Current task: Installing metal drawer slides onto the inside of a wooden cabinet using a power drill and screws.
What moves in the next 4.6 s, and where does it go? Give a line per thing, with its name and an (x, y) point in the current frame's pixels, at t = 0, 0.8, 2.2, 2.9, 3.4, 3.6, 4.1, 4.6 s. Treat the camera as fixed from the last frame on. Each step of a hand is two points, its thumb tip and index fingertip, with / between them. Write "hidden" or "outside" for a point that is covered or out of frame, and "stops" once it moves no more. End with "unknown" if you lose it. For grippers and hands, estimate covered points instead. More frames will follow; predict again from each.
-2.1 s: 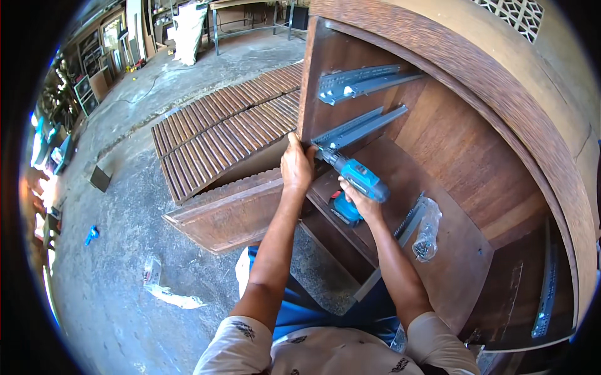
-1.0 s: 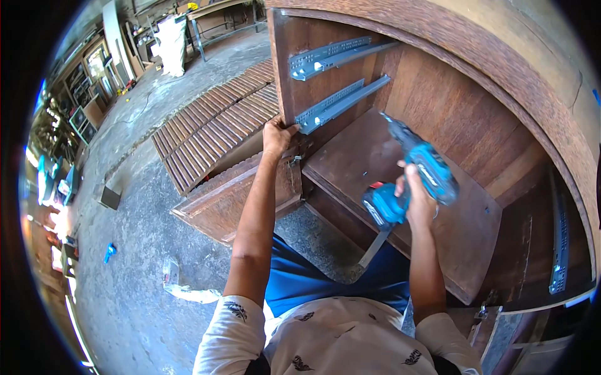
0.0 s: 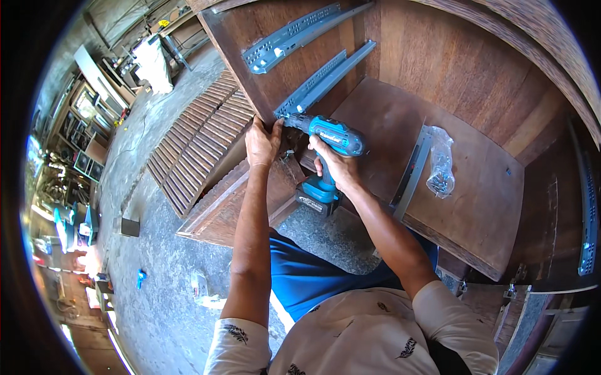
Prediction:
teal cordless drill: (329, 141) (326, 139) (328, 149) (330, 150) (493, 200) (509, 193) (518, 198) (516, 198)
left hand: (278, 124)/(266, 123) (279, 124)/(268, 122) (281, 127)/(271, 126) (281, 124)/(271, 128) (278, 117)/(265, 125) (274, 119)/(263, 124) (315, 115)/(310, 99) (304, 108)/(304, 100)
right hand: (314, 140)/(314, 143) (314, 139)/(313, 145) (318, 160)/(316, 158) (324, 157)/(321, 151) (487, 193)/(483, 191) (503, 188)/(502, 189) (512, 192)/(511, 193) (508, 194)/(508, 191)

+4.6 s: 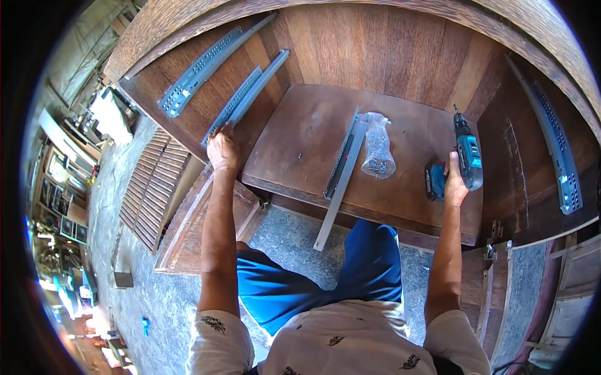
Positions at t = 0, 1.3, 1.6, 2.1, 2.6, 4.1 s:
metal drawer slide: (343, 173) (343, 173) (343, 173) (343, 173) (342, 170) (479, 344)
left hand: (230, 132)/(229, 125) (264, 136)/(241, 120) (312, 148)/(302, 128) (334, 125)/(332, 120) (343, 148)/(334, 152) (487, 324)/(489, 321)
right hand: (453, 154)/(454, 151) (454, 155)/(455, 150) (453, 156)/(453, 154) (445, 166)/(458, 163) (368, 216)/(377, 215) outside

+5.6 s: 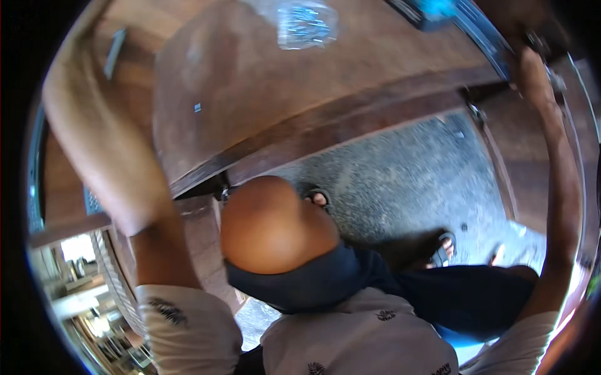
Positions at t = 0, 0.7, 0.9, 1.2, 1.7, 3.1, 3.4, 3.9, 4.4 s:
teal cordless drill: (432, 9) (432, 9) (432, 9) (432, 9) (432, 9) (432, 9) outside outside (564, 68)
metal drawer slide: (474, 33) outside (457, 10) (447, 4) (449, 6) outside outside stops
left hand: outside (261, 72)/(262, 63) (302, 42)/(309, 32) (308, 34)/(319, 26) (313, 42)/(319, 36) (306, 42)/(309, 38) (301, 40)/(302, 38) (301, 38)/(302, 33) (306, 36)/(308, 33)
right hand: (512, 57)/(512, 52) (503, 56)/(504, 48) (501, 56)/(501, 45) (499, 56)/(500, 41) (502, 58)/(500, 36) (466, 13)/outside outside outside unknown

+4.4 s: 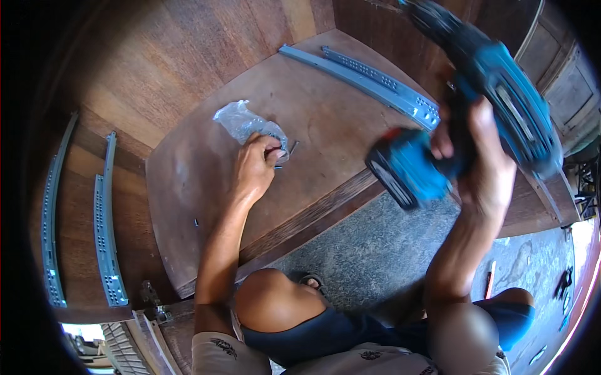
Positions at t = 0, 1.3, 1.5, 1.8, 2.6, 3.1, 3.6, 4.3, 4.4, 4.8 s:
teal cordless drill: (484, 98) (440, 165) (407, 175) (382, 176) (406, 181) (506, 165) (540, 153) (291, 12) (256, 41) (263, 20)
small metal screw: hidden (270, 151) (253, 136) (263, 135) (290, 113) (449, 14) outside outside outside outside
left hand: (273, 153)/(273, 150) (265, 157)/(264, 152) (248, 140)/(253, 133) (253, 135)/(263, 133) (285, 102)/(290, 105) (406, 28)/(419, 40) outside (276, 80)/(292, 54) (235, 78)/(277, 49) (181, 70)/(261, 2)
right hand: (469, 106)/(456, 79) (420, 186)/(412, 167) (386, 197)/(377, 177) (362, 198)/(356, 179) (380, 208)/(377, 184) (465, 219)/(489, 127) (504, 177)/(496, 68) (363, 77)/outside (399, 75)/outside unknown

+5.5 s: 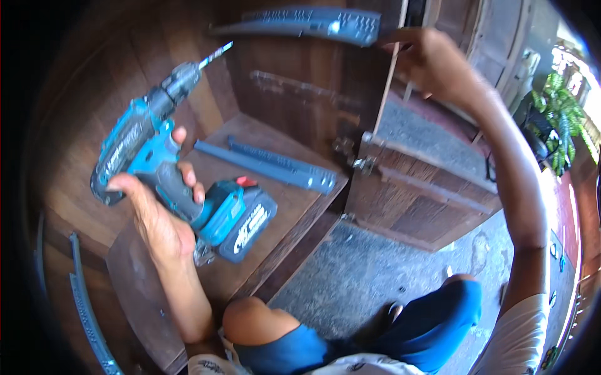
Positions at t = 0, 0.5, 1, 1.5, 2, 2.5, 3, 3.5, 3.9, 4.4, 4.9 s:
teal cordless drill: (146, 150) (120, 150) (122, 158) (132, 125) (154, 96) (179, 149) (177, 162) (189, 160) (218, 159) (206, 164) (219, 164)
metal drawer slide: (269, 163) (268, 163) (271, 162) (284, 124) (299, 94) (303, 101) (303, 100) (304, 97) (304, 97) (294, 137) (276, 157)
small metal screw: (225, 48) (181, 53) (172, 57) hidden hidden hidden hidden hidden hidden hidden hidden
left hand: (110, 188)/(148, 130) (90, 169)/(123, 126) (87, 167)/(121, 128) (109, 100)/(150, 88) (122, 41)/(163, 54) (148, 134)/(190, 110) (148, 161)/(187, 135) (158, 162)/(189, 133) (186, 161)/(217, 127) (171, 172)/(204, 136) (187, 172)/(210, 142)
right hand: (401, 59)/(391, 55) (286, 184)/(287, 172) (274, 172)/(277, 165) (279, 137)/(281, 130) (287, 107)/(289, 100) (286, 110)/(291, 105) (287, 110)/(292, 107) (287, 106)/(294, 103) (288, 106)/(293, 103) (281, 141)/(284, 139) (278, 162)/(286, 150)

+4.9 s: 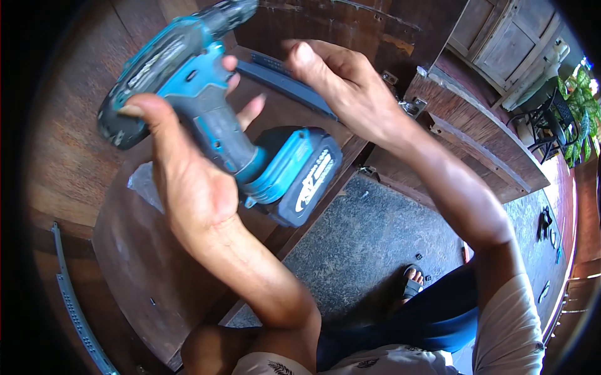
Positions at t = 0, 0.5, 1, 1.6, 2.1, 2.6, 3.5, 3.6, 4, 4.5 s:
teal cordless drill: (193, 89) (289, 69) (391, 258) (422, 262) (441, 261) (433, 261) (423, 257) (426, 253) (417, 257) (422, 253)
metal drawer slide: (286, 82) (286, 82) (298, 84) (293, 82) (300, 57) (320, 20) (332, 17) (334, 19) (336, 20) (344, 23)
small metal screw: hidden hidden (389, 115) (414, 126) (432, 107) (429, 98) (412, 104) (413, 103) (407, 106) (411, 100)
left hand: (131, 108)/(182, 61) (228, 74)/(247, 69) (285, 69)/(280, 85) (276, 68)/(273, 73) (265, 42)/(264, 45) outside/(288, 1) (284, 3)/(277, 1) (285, 5)/(278, 2) (283, 4)/(280, 0) (283, 4)/outside
right hand: (291, 87)/(300, 76) (310, 157)/(326, 33) (414, 285)/(416, 213) (433, 297)/(437, 225) (436, 303)/(453, 221) (434, 301)/(452, 216) (426, 299)/(438, 218) stops

